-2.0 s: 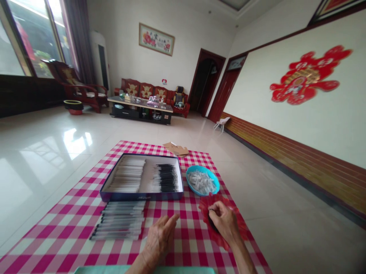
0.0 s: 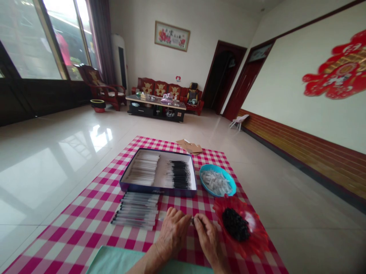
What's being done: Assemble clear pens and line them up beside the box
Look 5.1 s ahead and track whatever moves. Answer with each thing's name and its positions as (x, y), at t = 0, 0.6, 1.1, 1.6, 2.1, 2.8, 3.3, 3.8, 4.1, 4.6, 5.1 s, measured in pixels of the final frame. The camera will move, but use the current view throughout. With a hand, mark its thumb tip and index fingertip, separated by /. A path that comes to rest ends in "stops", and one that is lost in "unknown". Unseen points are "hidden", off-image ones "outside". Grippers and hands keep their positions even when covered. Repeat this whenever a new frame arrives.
black pen end plug: (193, 219) (193, 219) (193, 220) (194, 219) (193, 222) (193, 221) (193, 220) (192, 219) (201, 217) hidden hidden
right hand: (196, 219)/(193, 220) (198, 217)/(194, 223) (198, 218)/(193, 220) (200, 219)/(194, 219) (197, 217)/(194, 228) (197, 223)/(193, 227) (198, 219)/(192, 224) (196, 220)/(191, 220) (204, 219)/(200, 215) (247, 212)/(242, 216) (250, 224)/(242, 220)

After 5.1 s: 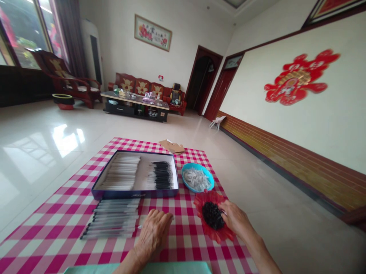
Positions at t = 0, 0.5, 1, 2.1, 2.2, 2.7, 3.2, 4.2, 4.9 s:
black pen end plug: hidden hidden (218, 207) (176, 219) (176, 219) (174, 220) (175, 219) hidden hidden
left hand: (169, 219)/(172, 220) (169, 220)/(172, 222) (169, 221)/(173, 220) (170, 223)/(175, 220) (170, 222)/(174, 223) (169, 222)/(171, 224) stops
right hand: (225, 213)/(219, 211) (223, 210)/(218, 214) (222, 209)/(218, 207) (175, 221)/(175, 217) (176, 221)/(175, 218) (176, 220)/(174, 218) (178, 217)/(176, 227) stops

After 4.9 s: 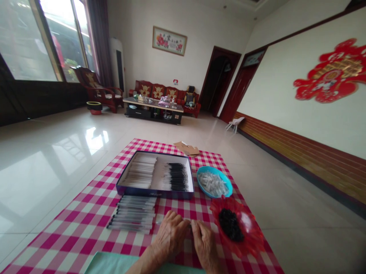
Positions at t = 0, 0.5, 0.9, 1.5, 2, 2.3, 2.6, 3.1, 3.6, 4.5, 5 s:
clear pen barrel: (173, 223) (175, 220) (175, 210) (178, 208) (182, 214) (182, 213) (180, 210) (185, 214) (185, 217) stops
clear pen cap: hidden hidden hidden hidden hidden hidden (197, 193) (195, 208) (193, 211) (190, 211) (189, 212)
left hand: (186, 227)/(187, 230) (188, 225)/(191, 225) (178, 213)/(177, 203) (180, 209)/(183, 206) (183, 215)/(187, 213) (182, 214)/(187, 212) (182, 214)/(185, 205) (183, 218)/(187, 210) (184, 221)/(189, 212) (186, 218)/(186, 230) (180, 223)/(185, 213)
right hand: (193, 222)/(190, 230) (195, 218)/(191, 230) (192, 220)/(185, 234) (207, 206)/(202, 208) (213, 189)/(206, 189) (211, 186)/(207, 185) (202, 193)/(197, 189) (197, 207)/(195, 203) (197, 208)/(195, 203) (192, 209)/(187, 205) unknown

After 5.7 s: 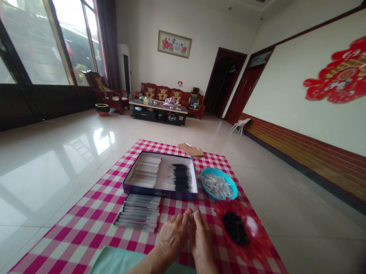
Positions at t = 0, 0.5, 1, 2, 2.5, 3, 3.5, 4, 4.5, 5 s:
clear pen barrel: (187, 218) (188, 216) (189, 220) (138, 204) (142, 198) hidden hidden hidden hidden hidden
black pen end plug: hidden hidden hidden hidden hidden hidden hidden (277, 221) (264, 268) (265, 272)
left hand: (182, 225)/(188, 213) (187, 217)/(190, 217) (192, 216)/(188, 231) (145, 207)/(149, 210) (142, 208)/(147, 203) (143, 212)/(146, 204) (145, 210)/(149, 202) (157, 219)/(163, 214) (162, 220)/(168, 216) (166, 221)/(172, 217)
right hand: (196, 212)/(193, 211) (200, 210)/(194, 208) (197, 210)/(190, 208) (195, 211)/(187, 207) (189, 212)/(185, 210) (247, 221)/(238, 219) (245, 221)/(239, 220) (279, 225)/(275, 223) (264, 271)/(259, 270) (271, 271)/(263, 266)

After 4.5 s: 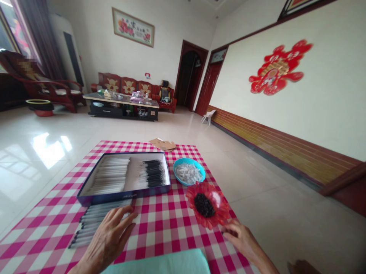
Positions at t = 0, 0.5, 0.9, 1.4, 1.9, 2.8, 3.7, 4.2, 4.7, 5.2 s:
clear pen barrel: hidden hidden hidden hidden hidden (114, 176) (155, 210) (161, 210) (157, 211) (160, 213)
black ink refill: hidden hidden hidden hidden hidden (151, 177) (177, 196) (174, 198) (161, 208) hidden
left hand: (131, 223)/(138, 216) (136, 222)/(143, 215) (154, 209)/(165, 203) (157, 214)/(164, 210) (150, 208)/(151, 214) (116, 179)/(117, 179) (155, 210)/(162, 204) (161, 213)/(166, 211) (157, 212)/(160, 207) (160, 215)/(163, 213)
right hand: (225, 232)/(222, 232) (229, 230)/(225, 228) (213, 185)/(210, 184) (154, 173)/(150, 174) (126, 175)/(127, 175) (157, 180)/(155, 184) (178, 193)/(191, 177) (174, 201)/(180, 191) (166, 212)/(159, 206) (197, 194)/(192, 190)

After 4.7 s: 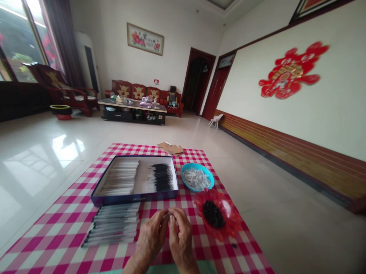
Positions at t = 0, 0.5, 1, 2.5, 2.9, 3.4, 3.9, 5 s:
clear pen barrel: (166, 216) (168, 219) (171, 223) (166, 221) (167, 223) (166, 221) (167, 217) (168, 216)
left hand: (166, 218)/(169, 213) (168, 221)/(171, 219) (170, 225)/(173, 221) (165, 223)/(168, 220) (167, 224)/(172, 222) (168, 218)/(171, 218) stops
right hand: (175, 218)/(168, 212) (206, 201)/(200, 197) (211, 209)/(208, 207) (174, 218)/(173, 213) (175, 218)/(172, 214) (174, 218)/(172, 214) (175, 213)/(174, 215) (176, 212)/(174, 215)

